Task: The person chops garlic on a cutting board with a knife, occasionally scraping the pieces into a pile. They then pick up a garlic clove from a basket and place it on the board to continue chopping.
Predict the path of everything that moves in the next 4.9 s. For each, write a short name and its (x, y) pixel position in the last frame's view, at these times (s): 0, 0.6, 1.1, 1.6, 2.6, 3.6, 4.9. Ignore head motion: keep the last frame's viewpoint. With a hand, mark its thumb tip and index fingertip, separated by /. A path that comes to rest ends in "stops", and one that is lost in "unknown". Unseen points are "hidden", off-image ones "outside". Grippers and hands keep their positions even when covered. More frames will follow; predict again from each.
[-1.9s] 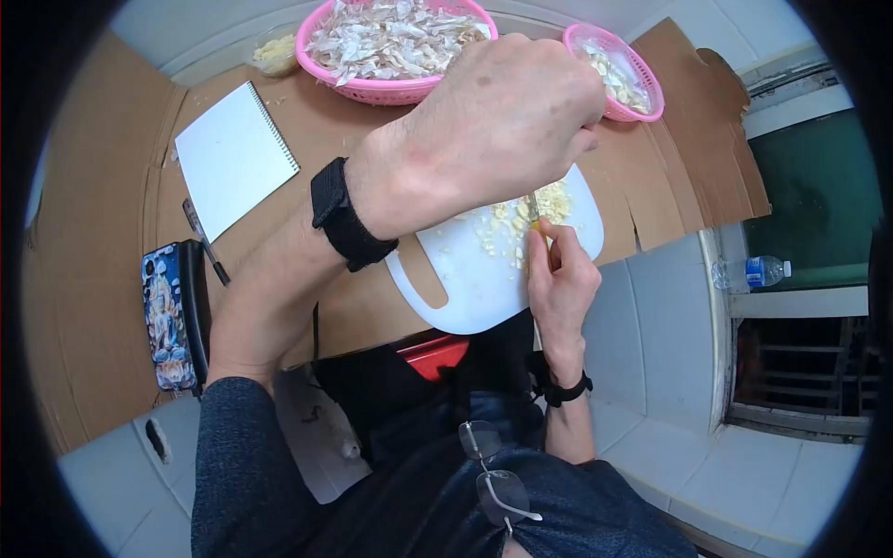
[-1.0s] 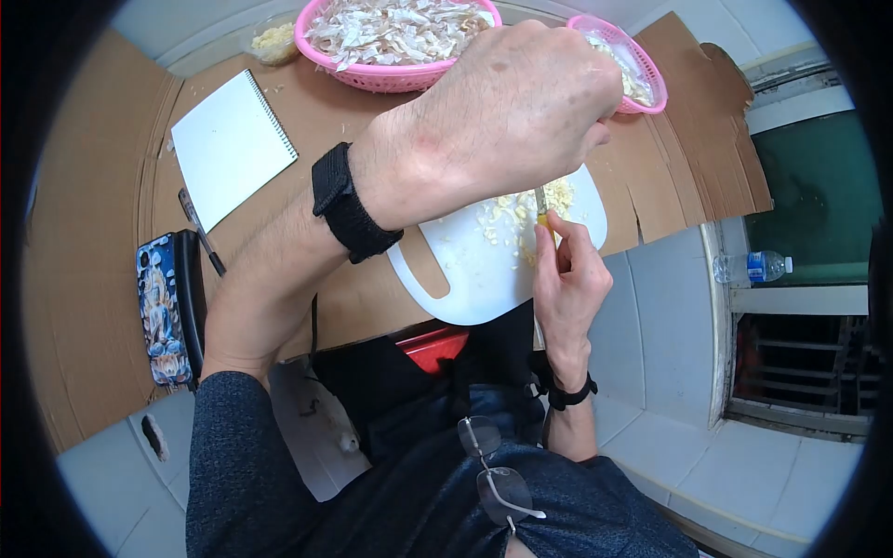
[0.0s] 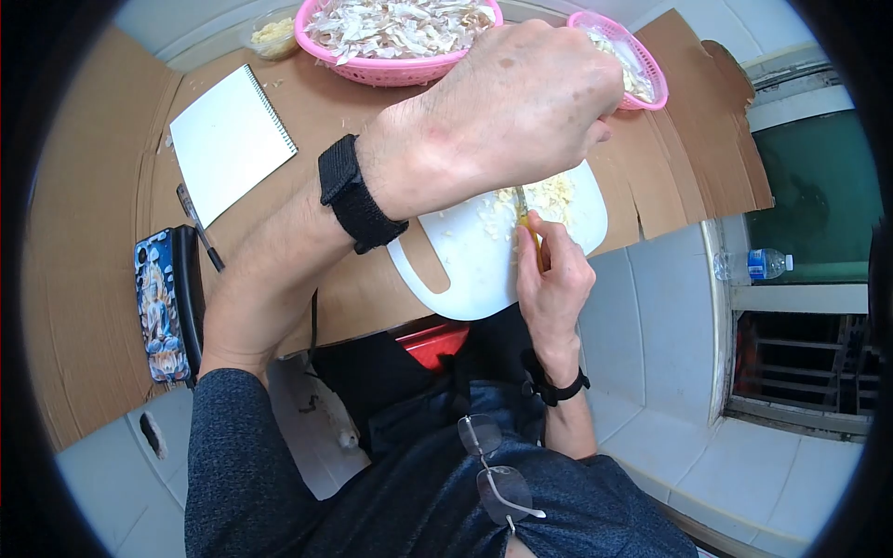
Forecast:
left hand: (596, 116)/(571, 105) (592, 116)/(561, 109) (586, 119)/(558, 113) (590, 123)/(558, 115) (586, 124)/(557, 118) (578, 120)/(573, 118) (574, 132)/(576, 127)

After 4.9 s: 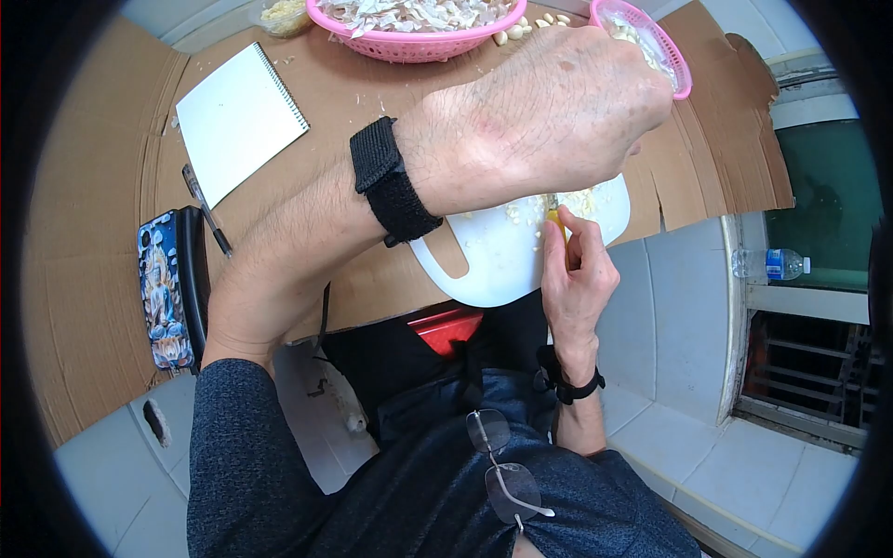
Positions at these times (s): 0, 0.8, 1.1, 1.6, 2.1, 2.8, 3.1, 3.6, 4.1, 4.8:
small knife with yellow handle: (553, 212) (553, 212) (553, 213) (554, 218) (559, 225) (562, 230) (554, 214) (553, 212) (562, 204) (560, 200)
left hand: (608, 114)/(609, 110) (604, 119)/(608, 112) (604, 124)/(609, 117) (601, 137)/(606, 132) (607, 145)/(613, 137) (597, 155)/(601, 143) (603, 122)/(598, 110) (608, 92)/(592, 88) (613, 97)/(602, 87) (620, 121)/(602, 105)

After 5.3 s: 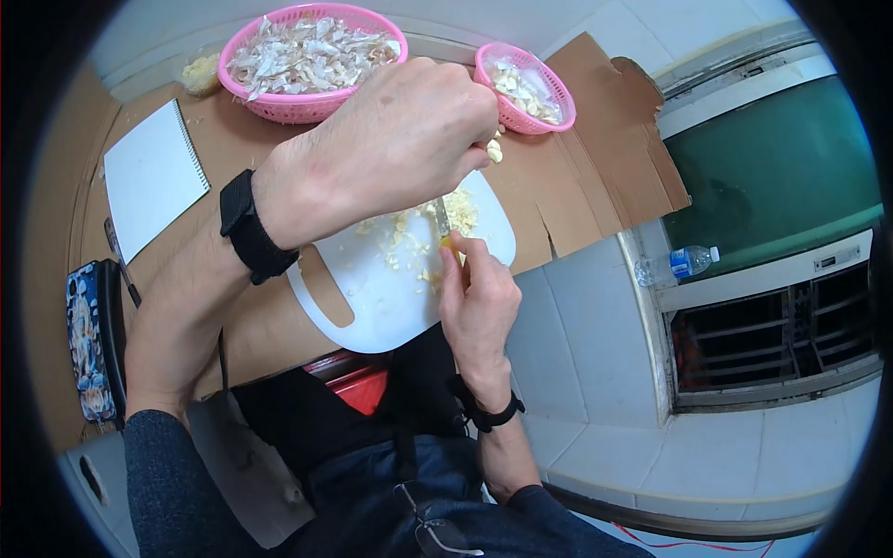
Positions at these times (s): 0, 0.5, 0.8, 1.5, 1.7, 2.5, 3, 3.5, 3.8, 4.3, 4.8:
small knife with yellow handle: (445, 237) (445, 232) (438, 234) (438, 234) (440, 234) (461, 221) (467, 222) (469, 223) (470, 221) (469, 228) (464, 225)
left hand: (475, 148)/(460, 138) (459, 129)/(444, 119) (446, 114)/(437, 105) (442, 105)/(430, 96) (432, 117)/(421, 108) (384, 178)/(362, 190) (388, 203)/(353, 227) (298, 165)/(303, 200) (246, 212)/(267, 232) (210, 270)/(232, 291) (218, 232)/(230, 277)
right hand: (446, 255)/(455, 241) (448, 249)/(454, 235) (437, 253)/(446, 241) (440, 257)/(448, 238) (443, 253)/(450, 235) (462, 251)/(468, 234) (470, 256)/(476, 227) (471, 255)/(476, 229) (474, 255)/(479, 228) (480, 262)/(478, 232) (470, 262)/(475, 232)

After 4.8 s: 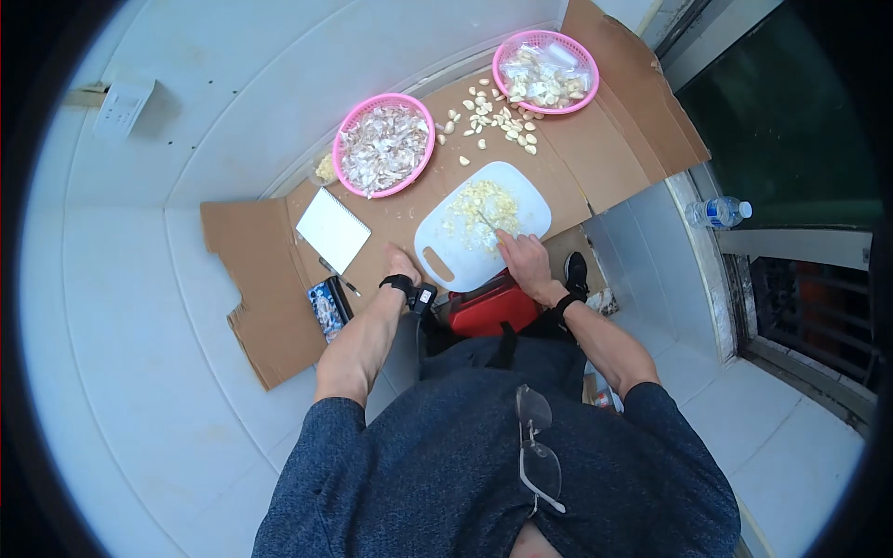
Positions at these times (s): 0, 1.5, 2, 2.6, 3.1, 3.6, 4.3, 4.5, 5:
small knife with yellow handle: (493, 227) (491, 223) (494, 218) (486, 218) stops
left hand: (382, 240)/(397, 254) (399, 242)/(409, 262) (398, 242)/(402, 265) (406, 247)/(405, 268) stops
right hand: (500, 246)/(498, 230) (499, 242)/(495, 225) (501, 238)/(499, 219) (491, 233)/(489, 218) stops

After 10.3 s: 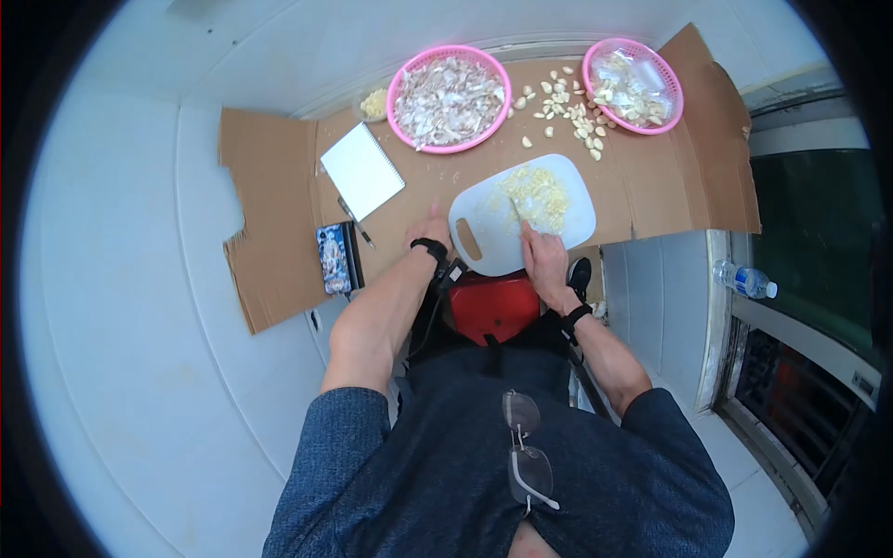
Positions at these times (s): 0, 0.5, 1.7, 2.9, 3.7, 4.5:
small knife with yellow handle: (520, 220) (523, 221) (536, 209) (537, 199) (545, 206) (545, 204)
right hand: (524, 239)/(523, 224) (525, 241)/(525, 225) (537, 228)/(540, 213) (538, 220)/(541, 205) (545, 225)/(548, 213) (543, 223)/(548, 207)

